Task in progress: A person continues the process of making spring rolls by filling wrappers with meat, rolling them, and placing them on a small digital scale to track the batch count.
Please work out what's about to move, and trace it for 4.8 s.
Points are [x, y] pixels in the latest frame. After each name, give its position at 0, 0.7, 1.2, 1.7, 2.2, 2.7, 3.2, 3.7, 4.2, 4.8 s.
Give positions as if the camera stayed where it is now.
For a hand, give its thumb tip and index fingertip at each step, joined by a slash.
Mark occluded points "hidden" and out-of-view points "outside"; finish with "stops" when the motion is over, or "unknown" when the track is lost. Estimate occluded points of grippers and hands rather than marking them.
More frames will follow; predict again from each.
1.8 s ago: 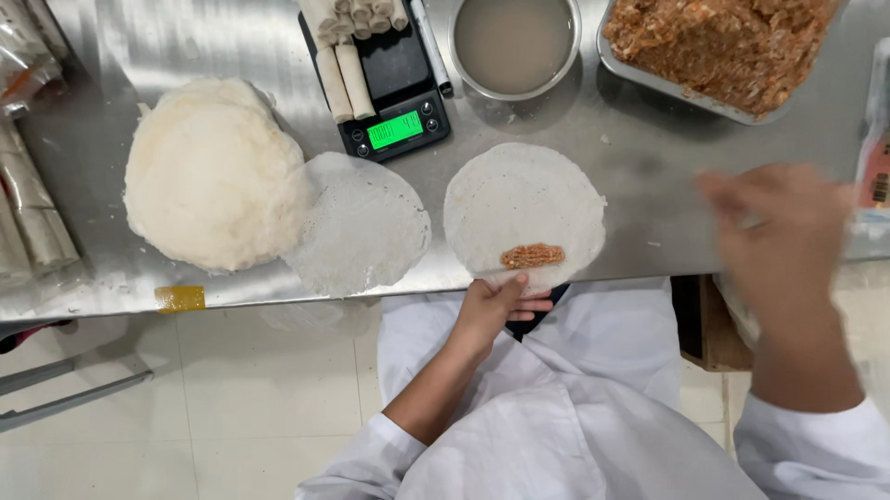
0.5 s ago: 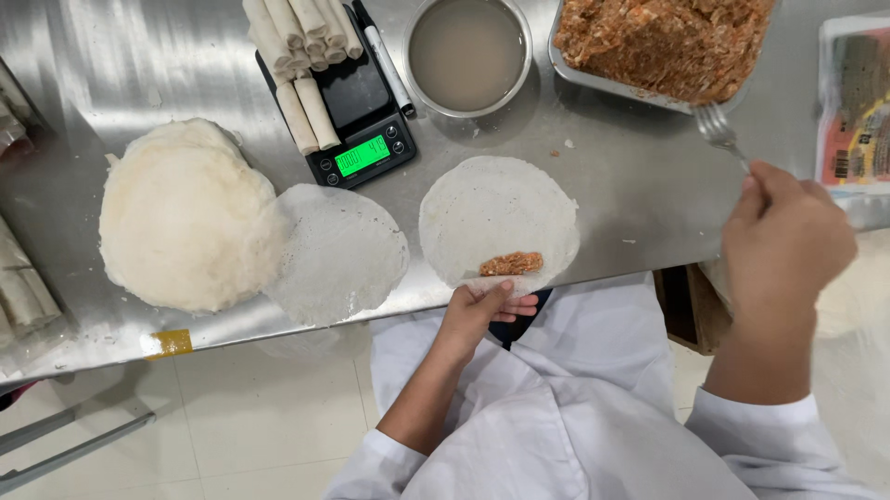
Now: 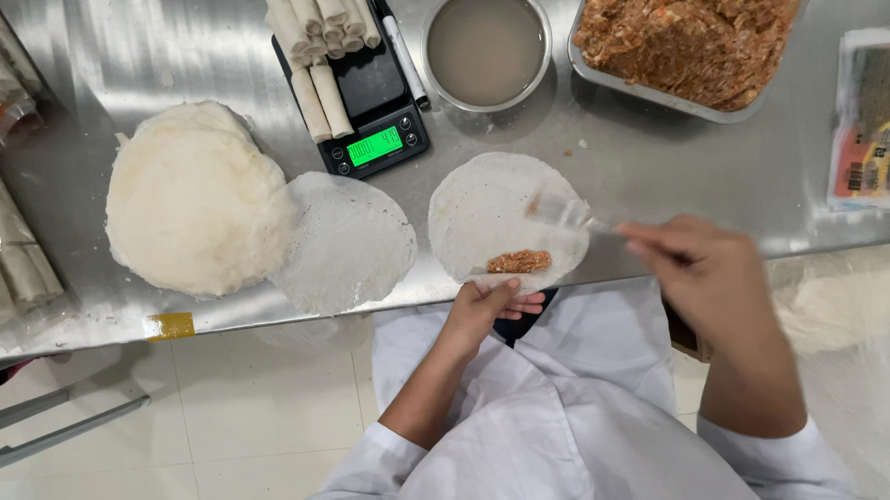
metal fork: [605, 228] [626, 190] [709, 109] [738, 116] stops
spring roll wrapper with filling: [508, 222] [508, 223] [509, 207] [506, 210] [505, 208] [512, 206] [505, 209] [503, 206] [500, 198] [499, 219]
left hand: [516, 279]/[537, 289] [515, 280]/[536, 290] [515, 242]/[536, 241] [509, 260]/[508, 254] [463, 257]/[464, 251] [493, 258]/[506, 239] [499, 258]/[519, 265] [489, 248]/[495, 232] [488, 229]/[497, 215] [508, 258]/[512, 237]
right hand: [629, 249]/[620, 224] [637, 192]/[634, 179] [736, 135]/[695, 97] [530, 260]/[522, 256] [507, 249]/[492, 245] [534, 247]/[514, 240] [527, 258]/[521, 235] [525, 236]/[518, 231] [531, 222]/[512, 213] [524, 218]/[524, 216]

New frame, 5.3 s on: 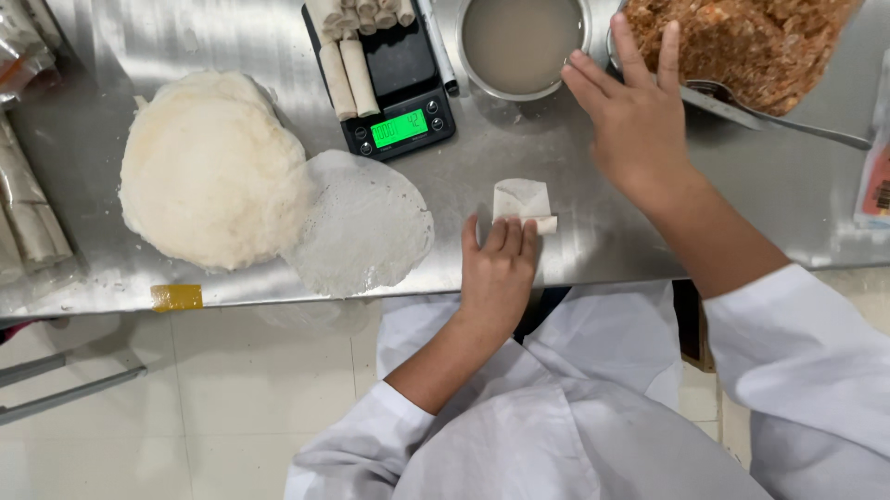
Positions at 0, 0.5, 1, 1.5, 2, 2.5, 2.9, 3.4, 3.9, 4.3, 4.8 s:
spring roll wrapper with filling: [523, 211] [523, 211] [522, 208] [523, 205] [518, 197] [523, 185] [527, 208] [511, 236] [396, 83] [415, 101] [374, 58]
left hand: [515, 247]/[527, 221] [519, 230]/[528, 217] [520, 230]/[530, 217] [512, 228]/[523, 219] [503, 215]/[515, 203] [498, 197]/[510, 186] [505, 221]/[511, 203] [524, 251]/[522, 216] [392, 72]/[388, 50] [418, 136]/[402, 108] [391, 108]/[378, 82]
right hand: [611, 102]/[565, 70] [538, 201]/[498, 197] [577, 207]/[529, 196] [539, 231]/[535, 225] [532, 212]/[524, 199] [552, 185]/[540, 177] [544, 214]/[534, 194] [538, 253]/[519, 254] [546, 218]/[533, 207] stops

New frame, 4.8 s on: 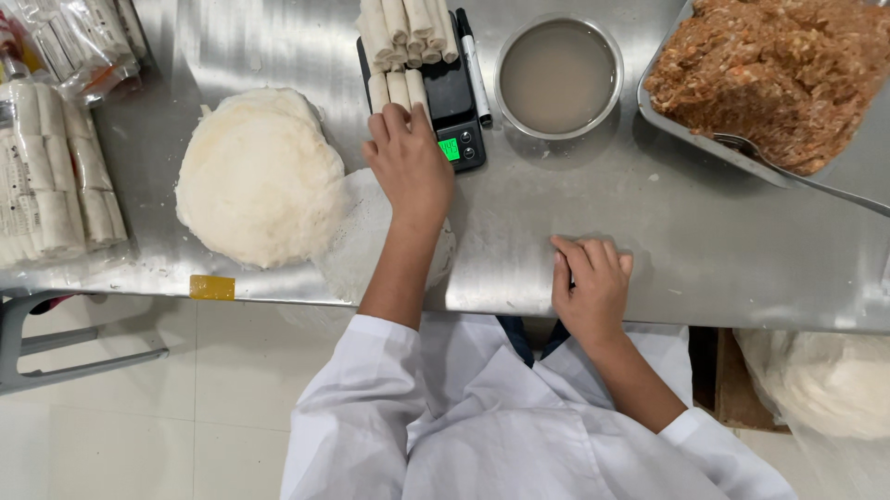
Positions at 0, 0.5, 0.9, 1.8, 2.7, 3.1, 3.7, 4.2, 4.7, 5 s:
metal fork: [802, 179] [802, 179] [802, 179] [803, 177] [810, 186] [591, 293] [644, 278] [808, 172] [794, 188] [794, 188]
spring roll wrapper with filling: [378, 237] [378, 236] [497, 258] [534, 257] [535, 254] [532, 255] [533, 253] [534, 244] stops
left hand: [427, 138]/[418, 114] [452, 236]/[434, 206] [460, 282]/[473, 277] [590, 271]/[599, 227] [543, 309]/[561, 338] [546, 301]/[543, 330] [550, 302]/[561, 298] [537, 283]/[550, 295] [535, 277]/[529, 269] [538, 294]/[528, 282]
right hand: [561, 250]/[554, 241] [559, 252]/[551, 242] [568, 262]/[583, 229] [841, 187]/[812, 168] [809, 183]/[810, 176] [601, 291]/[585, 284] [654, 280]/[643, 283] [851, 231]/[824, 170] [549, 279]/[541, 263] [550, 287]/[546, 284]

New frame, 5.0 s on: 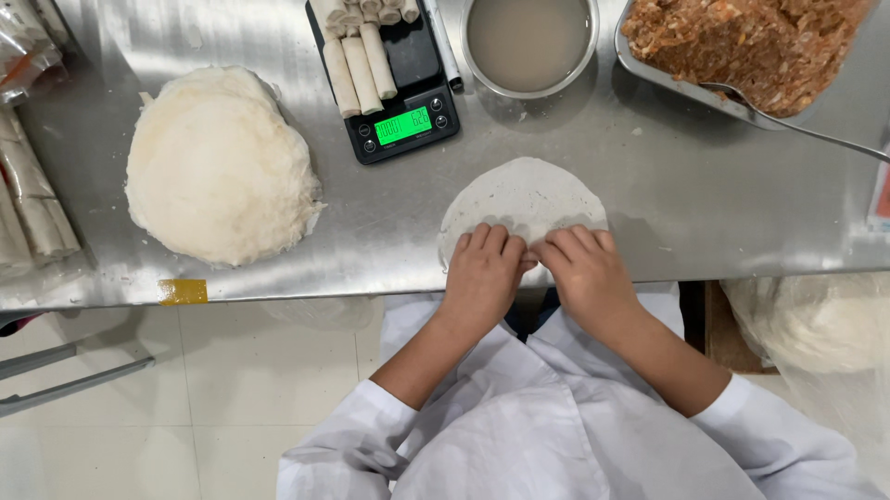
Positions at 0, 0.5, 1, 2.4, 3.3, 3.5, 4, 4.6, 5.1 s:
left hand: [529, 264]/[518, 252] [476, 257]/[477, 248] [511, 252]/[524, 232] [508, 217]/[516, 216] [527, 244]/[535, 223] [521, 253]/[536, 219] [525, 243]/[535, 222] [523, 235]/[532, 224] [521, 224]/[531, 219]
right hand: [542, 255]/[537, 253] [529, 247]/[512, 241] [564, 245]/[542, 238] [545, 211]/[542, 211] [544, 201]/[543, 196] [582, 114]/[539, 82] [577, 205]/[528, 207] [555, 185]/[506, 180] [596, 196]/[556, 187]

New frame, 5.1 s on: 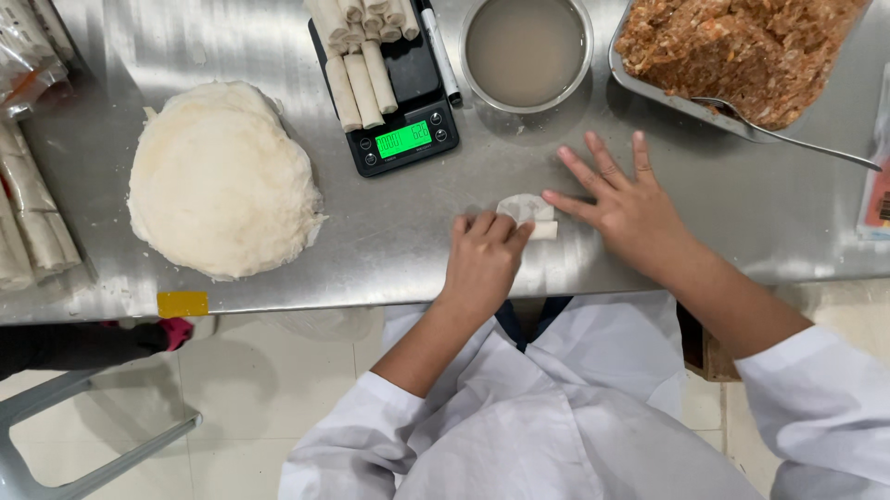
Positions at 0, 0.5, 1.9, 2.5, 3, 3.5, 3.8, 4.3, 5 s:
spring roll wrapper with filling: [526, 219] [523, 208] [396, 73] stops
small stack of round wrappers: hidden hidden [214, 178] [557, 259] [545, 233] [561, 224] [566, 226] [570, 226] [535, 269]
left hand: [520, 233]/[530, 229] [505, 198]/[498, 200] [343, 148]/[303, 140] [530, 343]/[509, 268] [481, 272]/[481, 263] [503, 257]/[502, 252] [517, 263]/[515, 259] [509, 247]/[503, 240] [470, 229]/[475, 239]
right hand: [593, 206]/[554, 197] [544, 200]/[538, 199] [579, 204]/[576, 190] [603, 251]/[540, 231] [592, 248]/[592, 233] [523, 263]/[522, 269] [529, 256]/[523, 261] [514, 266]/[517, 240] [541, 251]/[528, 239]

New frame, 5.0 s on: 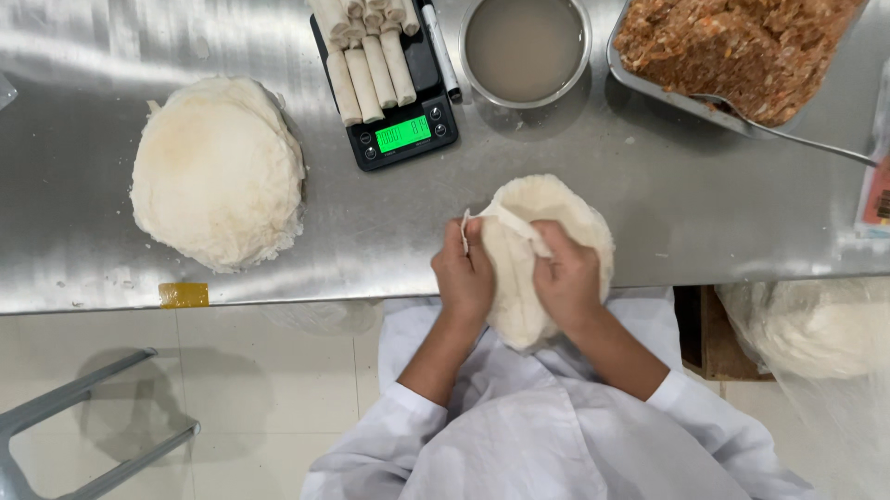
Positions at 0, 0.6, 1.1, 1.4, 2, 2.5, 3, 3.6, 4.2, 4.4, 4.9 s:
metal fork: [783, 136] [783, 136] [783, 136] [783, 136] [783, 136] [783, 136] [783, 136] [783, 136] [783, 136] [777, 136] [849, 88]
small stack of round wrappers: [535, 264] [330, 234] stops
thin round wrapper: hidden [668, 227] [564, 216] [568, 227] [568, 244] [560, 256] [558, 249] [555, 232] [533, 232] [546, 218] [558, 211]
thin round wrapper: hidden hidden hidden hidden hidden hidden hidden [451, 227] [340, 226] stops
left hand: [471, 223]/[476, 234] [445, 227]/[454, 224] [502, 260]/[502, 244] [497, 245]/[498, 235] [511, 253]/[517, 243] [496, 249]/[508, 230] [488, 247]/[505, 222] [394, 214]/[407, 225] [568, 244]/[551, 198] [522, 249]/[571, 190] [502, 227]/[490, 221]
right hand: [541, 246]/[528, 233] [603, 211]/[615, 206] [521, 254]/[514, 252] [564, 234]/[555, 238] [519, 259]/[529, 224] [552, 242]/[533, 237] [555, 240]/[541, 227] [601, 201]/[592, 214] [836, 144]/[845, 127] [789, 150]/[806, 133] outside/[823, 78]

